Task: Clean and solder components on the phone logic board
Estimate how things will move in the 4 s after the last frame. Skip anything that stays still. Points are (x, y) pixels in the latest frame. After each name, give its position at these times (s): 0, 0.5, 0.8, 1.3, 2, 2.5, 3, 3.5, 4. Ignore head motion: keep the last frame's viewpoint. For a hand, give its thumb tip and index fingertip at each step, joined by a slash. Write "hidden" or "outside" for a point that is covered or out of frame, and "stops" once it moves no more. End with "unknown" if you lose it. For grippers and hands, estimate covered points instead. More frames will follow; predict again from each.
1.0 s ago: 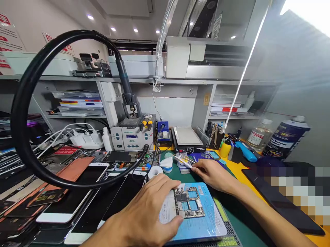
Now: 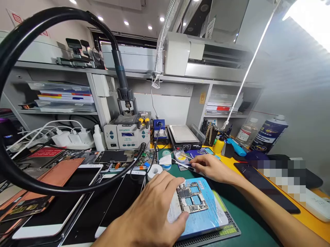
white-handled cleaning brush: (188, 167) (187, 166) (187, 168) (189, 171) (194, 169) (196, 169) (199, 173) stops
right hand: (192, 163)/(189, 167) (184, 170)/(186, 168) (182, 170)/(182, 165) (187, 169)/(188, 167) (184, 169)/(184, 165) (183, 169)/(184, 166) (206, 146)/(207, 145) (194, 150)/(194, 149) (195, 150)/(195, 150)

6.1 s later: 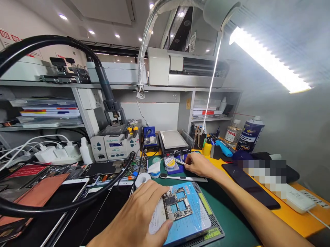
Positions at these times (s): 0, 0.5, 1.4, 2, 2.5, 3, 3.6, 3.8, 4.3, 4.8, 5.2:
white-handled cleaning brush: (184, 178) (184, 178) (182, 181) (182, 177) (180, 172) (181, 171) (180, 173) (180, 173) (180, 171) stops
right hand: (183, 165)/(184, 162) (181, 165)/(181, 159) (186, 183)/(188, 181) (195, 181)/(196, 178) (192, 177)/(194, 175) (191, 175)/(193, 173) (190, 175)/(191, 172) (189, 176)/(191, 175) (190, 176)/(193, 175) (189, 172)/(192, 173) (189, 172)/(193, 172)

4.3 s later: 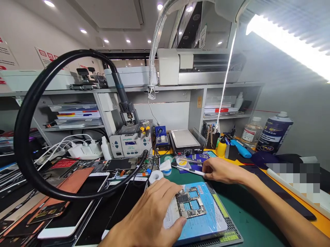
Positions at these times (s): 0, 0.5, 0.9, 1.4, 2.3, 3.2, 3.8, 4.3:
left hand: (179, 219)/(186, 193) (179, 219)/(185, 192) (179, 220)/(186, 193) (180, 219)/(186, 193) (180, 219)/(183, 189) (149, 177)/(149, 185) (159, 185)/(165, 188) (159, 186)/(161, 186)
right hand: (203, 176)/(206, 175) (202, 172)/(205, 173) (202, 172)/(205, 172) (197, 165)/(200, 170) (198, 148)/(197, 151) (195, 156)/(199, 162) (193, 158)/(195, 159) (190, 160)/(191, 158)

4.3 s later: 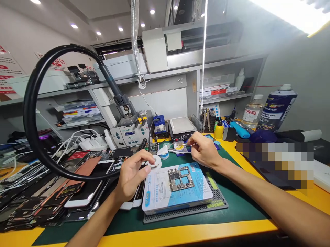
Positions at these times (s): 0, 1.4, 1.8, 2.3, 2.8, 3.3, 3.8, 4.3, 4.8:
white spool of solder wire: (155, 163) (170, 149) (173, 152) (173, 157) (176, 157) (179, 159) (179, 159) (179, 160) (178, 156)
left hand: (150, 166)/(154, 167) (173, 151)/(168, 141) (169, 161)/(169, 145) (168, 164)/(174, 149) (168, 163)/(176, 153) (171, 165)/(177, 153) (170, 165)/(180, 154) (168, 167)/(177, 153) (171, 167)/(176, 155)
right hand: (184, 144)/(186, 142) (187, 154)/(177, 146) (179, 153)/(175, 143) (182, 152)/(176, 152) (181, 153)/(177, 155) (181, 152)/(177, 154) (183, 152)/(180, 155) (179, 152)/(180, 157) (177, 146)/(181, 152)

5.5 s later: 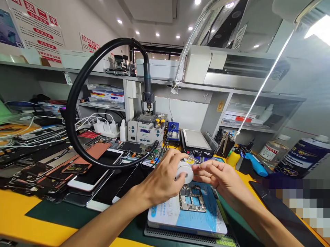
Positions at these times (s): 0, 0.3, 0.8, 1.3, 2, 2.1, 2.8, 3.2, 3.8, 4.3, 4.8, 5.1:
white spool of solder wire: (184, 172) (183, 174) (180, 167) (179, 168) (173, 172) (172, 172) (174, 171) (173, 169) (172, 169) hidden hidden hidden
left hand: (182, 173)/(189, 159) (182, 176)/(186, 157) (179, 172)/(184, 156) (175, 169)/(180, 164) (171, 172)/(172, 174) (174, 174)/(171, 172) (174, 174)/(176, 170) (173, 173)/(177, 166) (174, 173)/(175, 169) (188, 177)/(187, 179) (186, 174)/(184, 178) (185, 174)/(183, 177)
right hand: (203, 163)/(199, 169) (202, 163)/(197, 170) (201, 162)/(197, 169) (199, 163)/(195, 170) (189, 172)/(190, 180) (189, 172)/(191, 181) (190, 172)/(191, 179) (192, 171)/(192, 176) (191, 170)/(191, 175) (188, 174)/(190, 180) (189, 173)/(189, 180) (191, 171)/(193, 178)

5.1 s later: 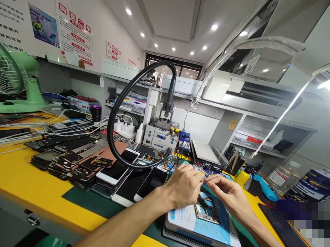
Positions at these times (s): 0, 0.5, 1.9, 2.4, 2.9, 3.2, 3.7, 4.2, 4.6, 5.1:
black soldering iron with cord: (182, 141) (182, 141) (180, 139) (174, 138) (183, 145) (205, 162) (230, 170) (225, 193) (229, 196) (228, 197)
left hand: (201, 183)/(198, 187) (202, 190)/(201, 188) (183, 148)/(180, 139) (177, 143)/(174, 137) (183, 148)/(179, 143) (197, 168)/(198, 166) (190, 177)/(191, 179) (193, 186)/(195, 193) (194, 191)/(198, 197) (192, 193)/(197, 200)
right hand: (208, 181)/(208, 188) (208, 164)/(211, 169) (211, 141)/(212, 138) (209, 151)/(214, 142) (208, 169)/(207, 170) (199, 160)/(197, 160) (230, 165)/(231, 169) (225, 180)/(224, 187) (222, 181)/(229, 191) (221, 183)/(220, 189)

